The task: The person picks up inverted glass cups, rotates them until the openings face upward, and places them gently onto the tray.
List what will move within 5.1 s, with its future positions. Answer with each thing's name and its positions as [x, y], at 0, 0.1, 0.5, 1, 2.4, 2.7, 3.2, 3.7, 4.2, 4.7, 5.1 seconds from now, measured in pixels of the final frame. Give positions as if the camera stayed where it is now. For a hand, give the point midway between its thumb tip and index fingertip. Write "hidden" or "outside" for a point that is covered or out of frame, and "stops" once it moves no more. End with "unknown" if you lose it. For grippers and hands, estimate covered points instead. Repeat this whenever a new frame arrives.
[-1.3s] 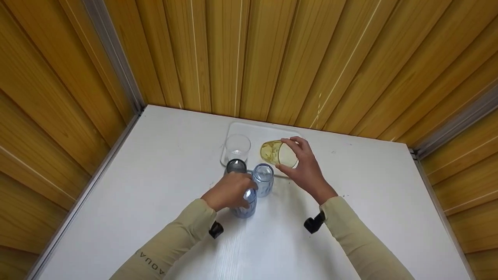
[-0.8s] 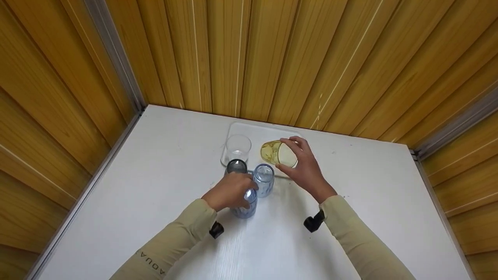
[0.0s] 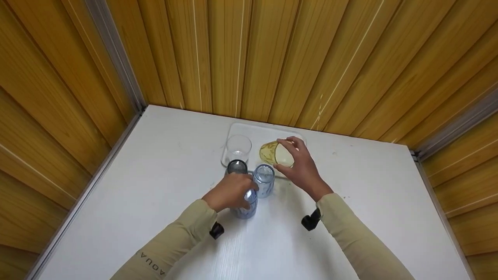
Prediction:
yellow glass cup: [276, 154] [275, 154] [273, 154] [272, 154] [268, 152] stops
right hand: [279, 155] [278, 155] [275, 156] [274, 156] [270, 153] [269, 153] stops

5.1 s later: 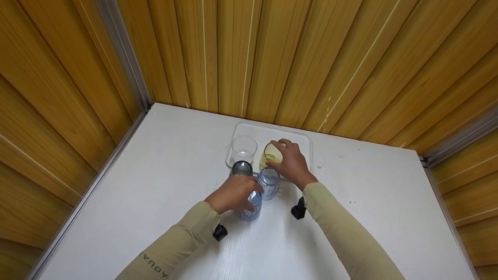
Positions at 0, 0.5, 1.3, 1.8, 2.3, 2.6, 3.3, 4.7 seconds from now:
right hand: [272, 155] [274, 157] [278, 156] [275, 162] [273, 175] [271, 181] [267, 186] [276, 187]

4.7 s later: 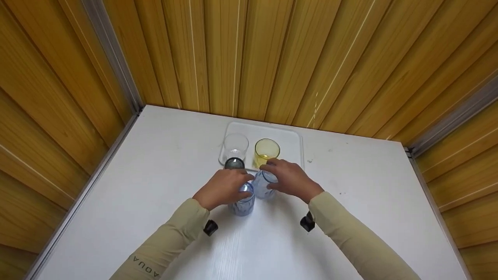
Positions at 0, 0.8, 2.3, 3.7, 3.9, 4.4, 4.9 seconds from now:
left hand: [257, 190] [258, 190] [264, 188] [266, 183] [266, 183] [269, 186] [270, 187]
right hand: [268, 181] [272, 179] [272, 172] [275, 170] [275, 171] [270, 176] [267, 180]

